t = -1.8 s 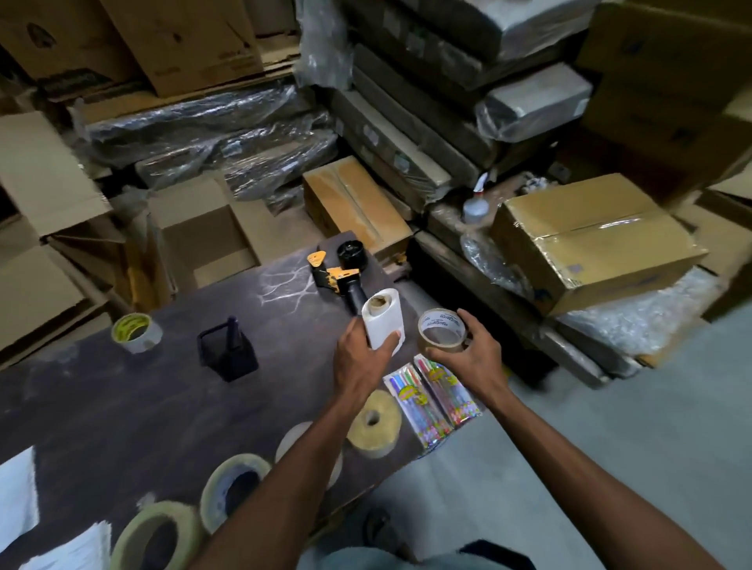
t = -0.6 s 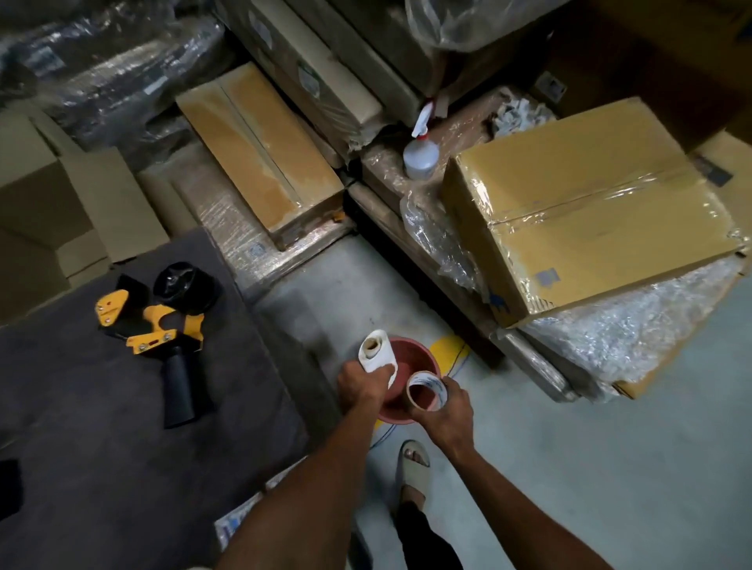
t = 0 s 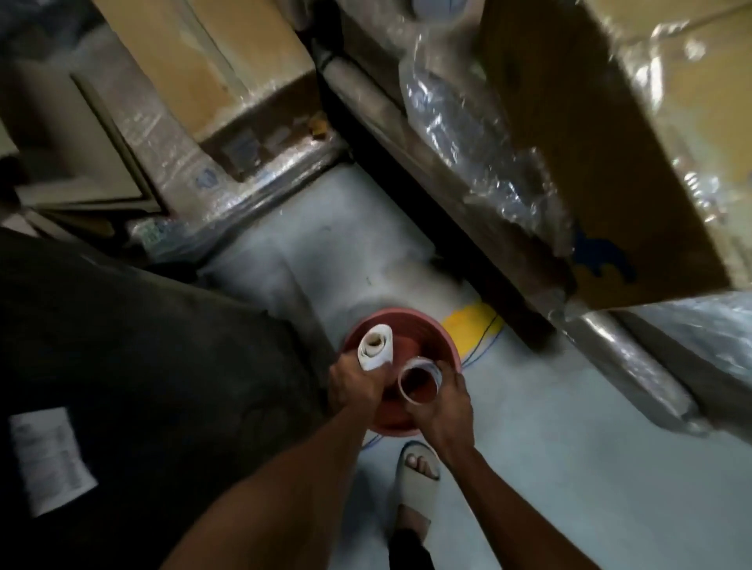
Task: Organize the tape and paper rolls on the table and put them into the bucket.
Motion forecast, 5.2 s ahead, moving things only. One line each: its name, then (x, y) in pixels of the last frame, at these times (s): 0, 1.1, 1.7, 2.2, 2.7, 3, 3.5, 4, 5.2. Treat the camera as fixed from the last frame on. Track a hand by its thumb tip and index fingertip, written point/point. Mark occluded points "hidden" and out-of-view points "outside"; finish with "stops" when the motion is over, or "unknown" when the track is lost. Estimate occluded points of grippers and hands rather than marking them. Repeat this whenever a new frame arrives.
small white paper roll: (375, 347) (387, 365) stops
nearly empty tape roll with white core: (419, 381) (410, 367) stops
left hand: (391, 359)/(363, 356) (381, 365)/(379, 361) (336, 417)/(341, 411) unknown
right hand: (400, 401)/(437, 362) (403, 389)/(409, 366) (392, 457)/(396, 385) unknown

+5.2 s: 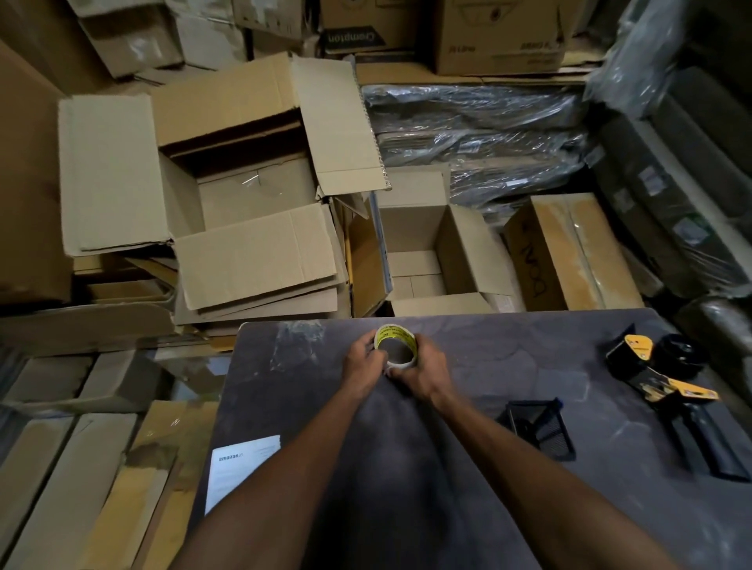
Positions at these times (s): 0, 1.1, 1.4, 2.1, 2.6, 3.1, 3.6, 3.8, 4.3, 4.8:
nearly empty tape roll with yellow core: (395, 348) (650, 485) outside outside outside outside (678, 544) (657, 542) (636, 521) (636, 521)
left hand: (383, 361)/(387, 337) (683, 541)/(692, 518) outside outside outside outside (706, 537)/(701, 538) (693, 542)/(689, 544) (683, 556)/(657, 553) outside
right hand: (382, 369)/(405, 343) outside outside outside outside outside (718, 542)/(725, 538) (705, 546)/(710, 541) (719, 564)/(711, 549) outside

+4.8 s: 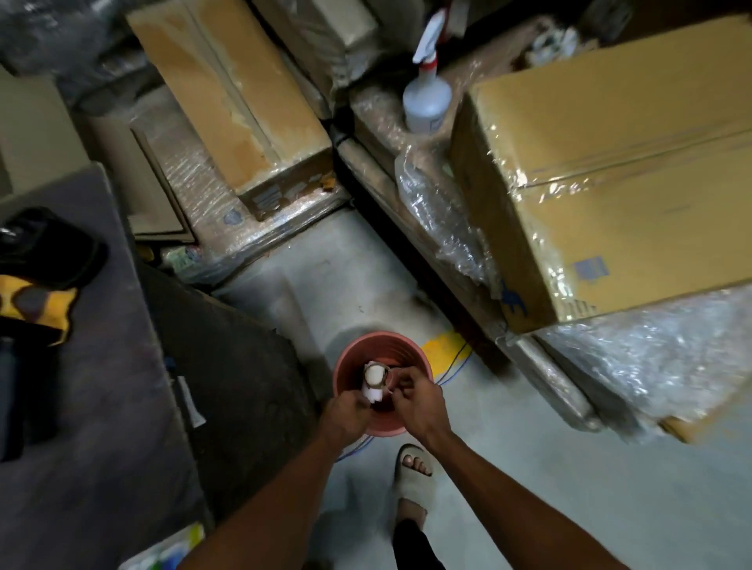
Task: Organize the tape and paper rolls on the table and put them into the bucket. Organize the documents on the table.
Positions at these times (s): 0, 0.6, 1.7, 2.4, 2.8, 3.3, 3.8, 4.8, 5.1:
left hand: (372, 409)/(372, 411) (310, 442)/(319, 449) outside outside outside outside outside unknown
right hand: (398, 395)/(393, 377) (361, 414)/(358, 385) outside outside outside outside outside unknown

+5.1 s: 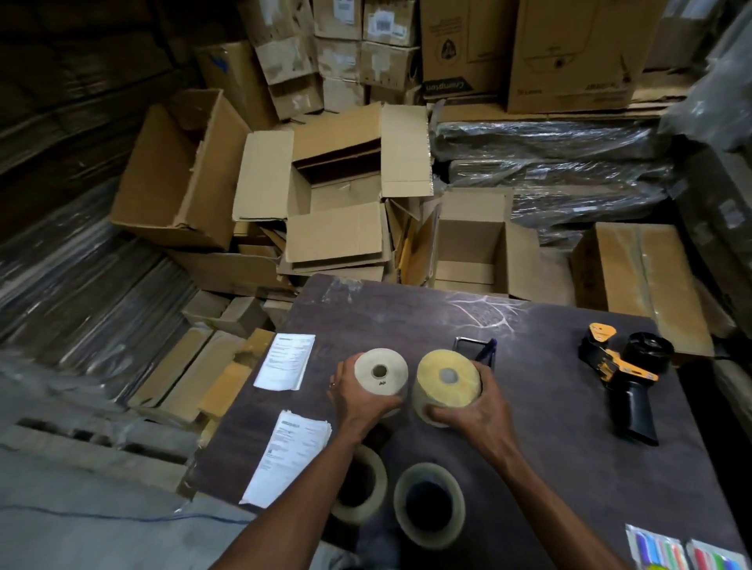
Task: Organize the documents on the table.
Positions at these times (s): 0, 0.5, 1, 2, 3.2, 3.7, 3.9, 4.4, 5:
white label roll: (381, 375) (329, 318) (322, 283) (329, 280) stops
yellow label roll: (447, 383) (377, 327) (358, 288) (362, 281) (365, 290) stops
left hand: (403, 396)/(365, 359) (340, 332)/(319, 304) (333, 291)/(313, 273) (336, 288)/(319, 269) (337, 293)/(318, 269) (328, 311)/(310, 289) (333, 325)/(326, 307) (365, 392)/(364, 366) (382, 463)/(377, 431)
right hand: (427, 416)/(457, 366) (354, 347)/(386, 315) (336, 299)/(367, 276) (343, 290)/(371, 271) (347, 309)/(384, 293) (367, 326)/(383, 314) (371, 339)/(380, 327) (395, 393)/(395, 381) (416, 453)/(422, 444)

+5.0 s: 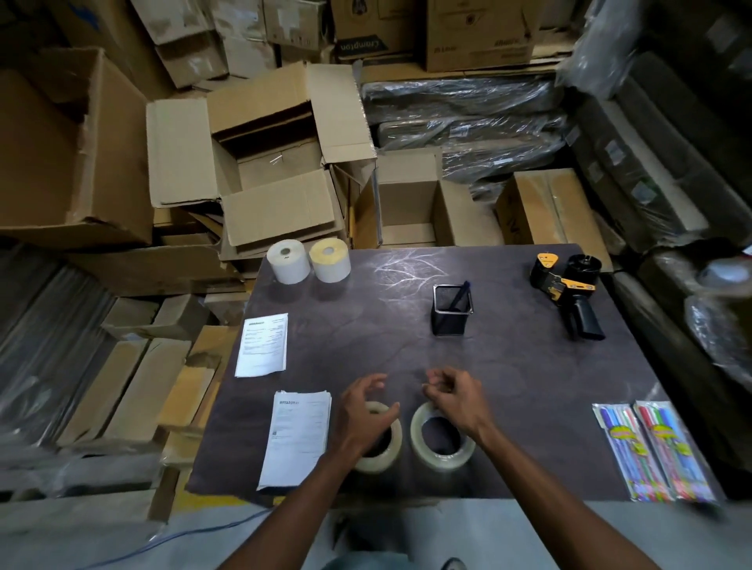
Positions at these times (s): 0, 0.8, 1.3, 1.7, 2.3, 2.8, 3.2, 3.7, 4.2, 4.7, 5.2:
clear tape roll with brown core: (376, 437) (372, 427) (372, 424) (349, 374) (345, 299) (378, 258) (388, 257) stops
clear tape roll with white printed core: (442, 436) (439, 432) (433, 426) (416, 373) (406, 278) (430, 250) (440, 250) (431, 259) stops
left hand: (399, 410)/(387, 383) (403, 466)/(350, 403) (403, 463)/(354, 410) (371, 403)/(328, 358) (359, 314)/(326, 274) (397, 266)/(362, 234) (409, 262)/(370, 237) (408, 262)/(369, 243) (406, 264)/(363, 245) (405, 265)/(361, 248) (403, 267)/(359, 252)
right hand: (426, 393)/(429, 384) (425, 476)/(459, 405) (418, 464)/(449, 406) (400, 407)/(429, 356) (380, 297)/(412, 257) (415, 264)/(443, 228) (429, 260)/(453, 230) (425, 268)/(444, 234) stops

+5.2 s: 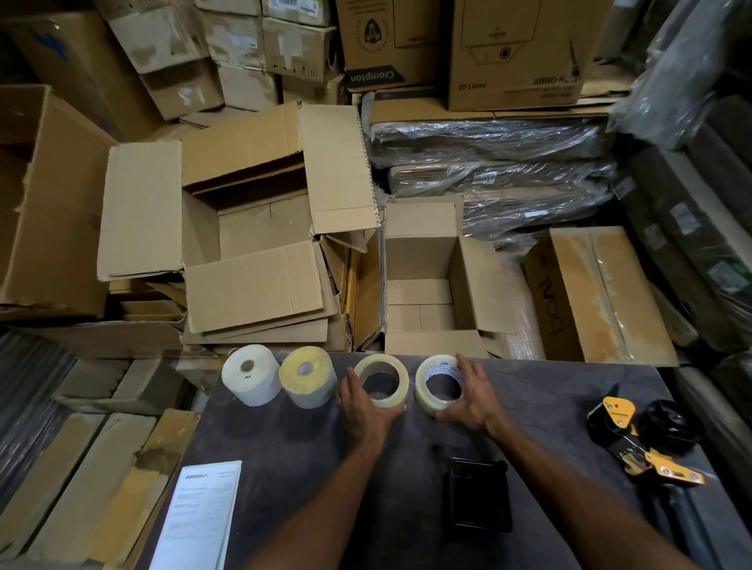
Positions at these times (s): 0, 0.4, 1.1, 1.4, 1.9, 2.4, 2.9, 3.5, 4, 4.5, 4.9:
left hand: (406, 403)/(347, 371) (391, 430)/(342, 396) (334, 460)/(345, 458) (275, 524)/(288, 521) outside outside outside outside outside outside outside
right hand: (431, 417)/(463, 356) (430, 417)/(463, 358) (387, 449)/(378, 437) (313, 547)/(309, 527) outside outside outside outside outside outside outside

